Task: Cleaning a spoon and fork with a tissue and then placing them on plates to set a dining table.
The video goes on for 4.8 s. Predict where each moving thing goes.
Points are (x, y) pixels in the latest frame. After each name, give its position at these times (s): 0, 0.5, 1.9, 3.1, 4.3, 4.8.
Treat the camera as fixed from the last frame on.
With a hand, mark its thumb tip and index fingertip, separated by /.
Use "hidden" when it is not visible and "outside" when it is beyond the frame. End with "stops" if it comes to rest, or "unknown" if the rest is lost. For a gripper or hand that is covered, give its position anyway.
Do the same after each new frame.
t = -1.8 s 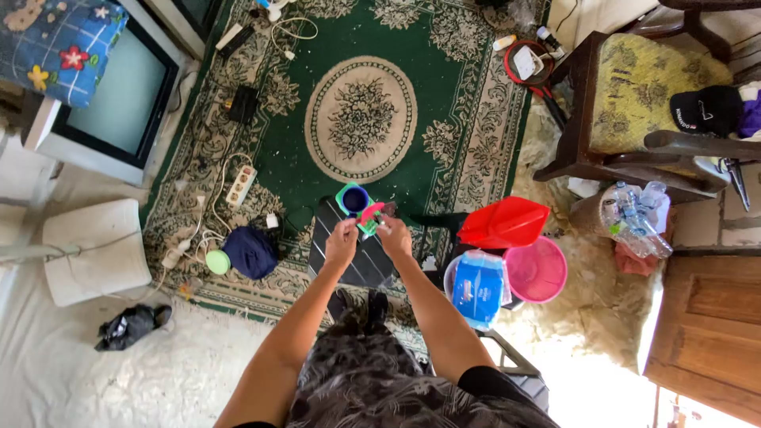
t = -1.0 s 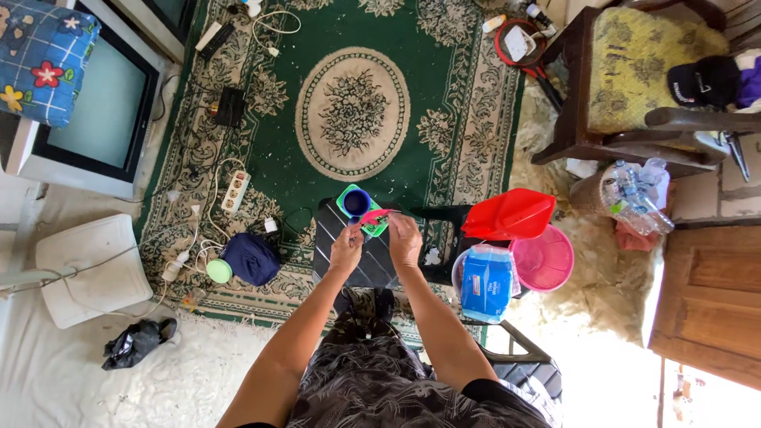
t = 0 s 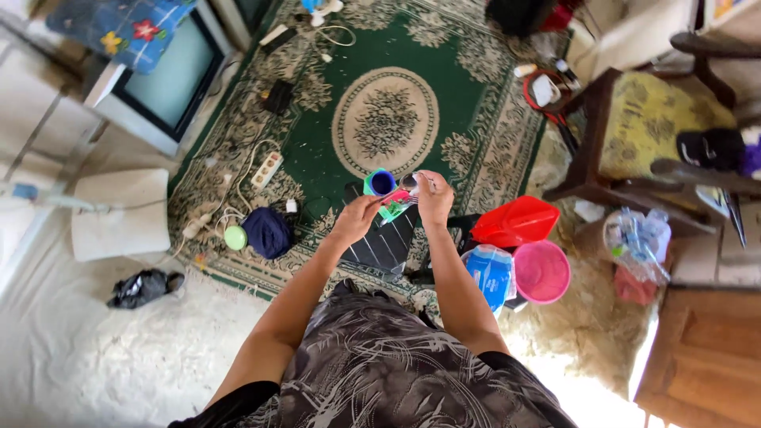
metal spoon: (394, 193) (344, 200) (147, 415) outside outside outside
white tissue: (426, 184) (384, 173) (105, 405) outside outside outside
left hand: (378, 205)/(378, 198) (338, 222)/(345, 221) (163, 417)/(174, 403) outside outside outside
right hand: (418, 174)/(418, 173) (388, 176)/(380, 161) (123, 393)/(103, 397) outside outside outside

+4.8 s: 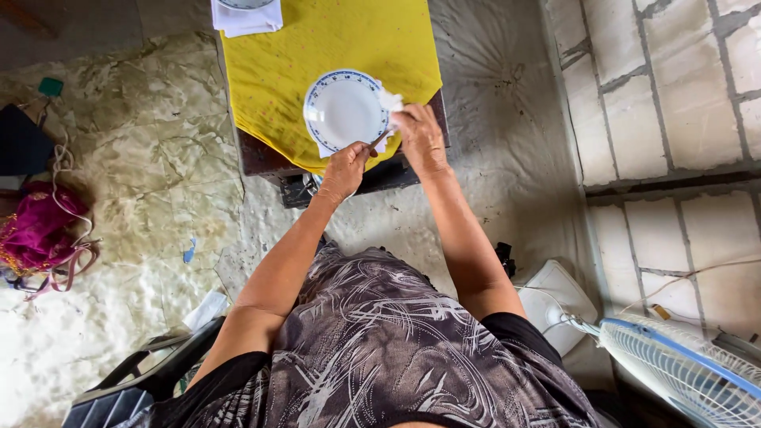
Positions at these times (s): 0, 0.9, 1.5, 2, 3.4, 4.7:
metal spoon: (379, 139) (338, 119) (339, 112) (336, 111) (338, 109) (341, 101)
white tissue: (391, 102) (373, 90) (360, 80) (348, 90) (338, 105) (354, 104)
left hand: (367, 150)/(374, 155) (319, 133)/(326, 137) (325, 128)/(331, 134) (323, 124)/(329, 130) (321, 129)/(330, 137) (317, 91)/(320, 100)
right hand: (403, 125)/(392, 117) (373, 101)/(372, 89) (367, 103)/(361, 90) (354, 112)/(348, 99) (350, 103)/(353, 104) (345, 107)/(350, 114)

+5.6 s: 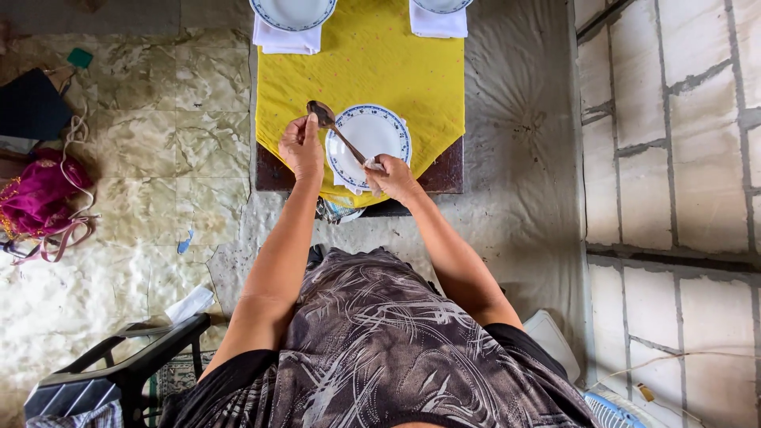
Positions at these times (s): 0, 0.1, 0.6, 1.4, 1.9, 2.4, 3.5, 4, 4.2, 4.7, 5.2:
metal spoon: (342, 138) (342, 138) (343, 135) (345, 156) (348, 168) (382, 165) (389, 159) (383, 162) stops
white tissue: (373, 165) (374, 166) (366, 164) (349, 137) (373, 144) (399, 134) (387, 127) (394, 126) (394, 119) (320, 207) (251, 310)
left hand: (312, 115)/(313, 120) (313, 115)/(314, 119) (341, 130)/(340, 124) (341, 167)/(348, 164) (347, 172)/(350, 169) (371, 167)/(374, 164) (366, 157)/(367, 154) (358, 166)/(358, 164) (351, 174)/(351, 169) (292, 245)/(292, 236) (237, 341)/(235, 333)
right hand: (366, 169)/(367, 171) (365, 171)/(366, 172) (356, 164)/(356, 166) (353, 141)/(347, 131) (372, 146)/(378, 139) (403, 137)/(402, 128) (394, 127)/(391, 122) (402, 123)/(399, 118) (395, 119)/(394, 106) (321, 204)/(315, 195) (256, 304)/(247, 293)

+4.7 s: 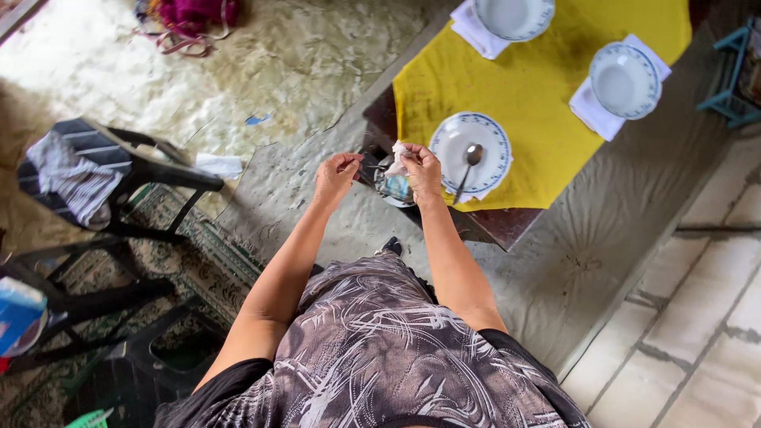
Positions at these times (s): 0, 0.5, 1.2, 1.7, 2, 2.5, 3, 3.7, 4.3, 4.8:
white tissue: (398, 157) (283, 184) (171, 211) (142, 248) (128, 297) (94, 385) (72, 421) outside outside outside
left hand: (356, 164)/(361, 158) (255, 195)/(259, 188) (139, 244)/(140, 236) (132, 294)/(130, 288) (133, 347)/(128, 346) outside outside outside outside outside
right hand: (401, 155)/(402, 145) (292, 182)/(292, 169) (173, 195)/(173, 189) (136, 239)/(124, 237) (120, 287)/(112, 290) (76, 381)/(78, 380) (53, 422)/(61, 416) outside/(33, 427) outside outside

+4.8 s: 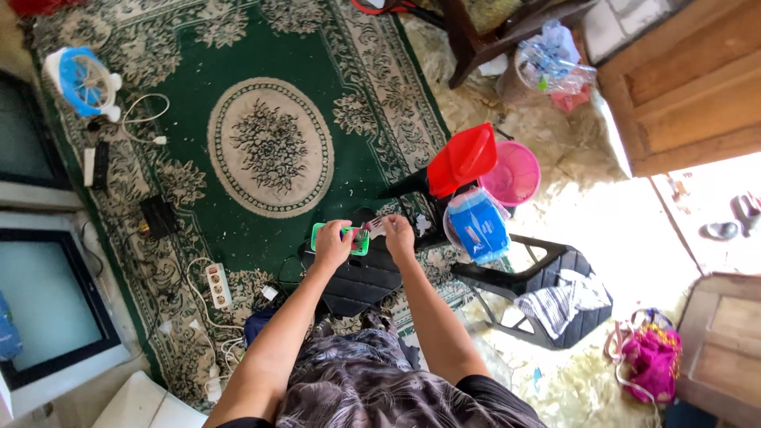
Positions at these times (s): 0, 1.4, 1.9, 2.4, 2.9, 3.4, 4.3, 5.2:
metal fork: (372, 226) (435, 354) (552, 409) outside outside outside outside outside
white tissue: (382, 227) (454, 317) (531, 365) (613, 425) outside outside outside outside
left hand: (351, 231)/(349, 223) (431, 313)/(430, 317) (507, 357)/(506, 359) (583, 407)/(579, 409) outside outside outside outside
right hand: (383, 219)/(384, 220) (460, 326)/(467, 321) (534, 371)/(539, 366) outside outside outside outside outside

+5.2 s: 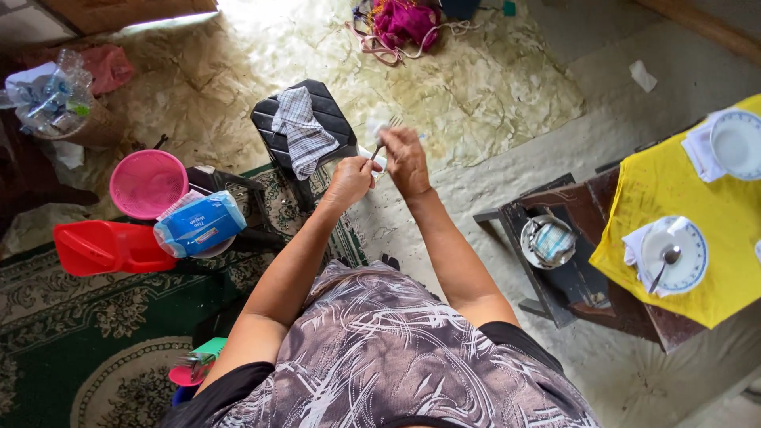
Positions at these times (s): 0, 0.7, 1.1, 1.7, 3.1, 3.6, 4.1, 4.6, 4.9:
metal fork: (378, 146) (377, 139) (375, 145) (369, 176) (344, 170) (408, 186) (480, 201) (564, 220) (613, 227)
white tissue: (379, 128) (387, 131) (382, 133) (365, 165) (393, 186) (442, 166) (544, 189) (628, 230) (623, 242)
left hand: (372, 161)/(379, 170) (372, 157)/(382, 166) (371, 164)/(384, 169) (359, 148)/(363, 144) (348, 143)/(352, 133) (417, 175)/(420, 169) (486, 200)/(487, 196) (582, 208)/(581, 204) (618, 217)/(617, 213)
right hand: (389, 145)/(380, 132) (385, 131)/(380, 127) (380, 127)/(377, 131) (356, 158)/(355, 167) (393, 181)/(387, 184) (440, 175)/(446, 165) (545, 199)/(556, 192) (621, 235)/(628, 232) (613, 248)/(621, 250)

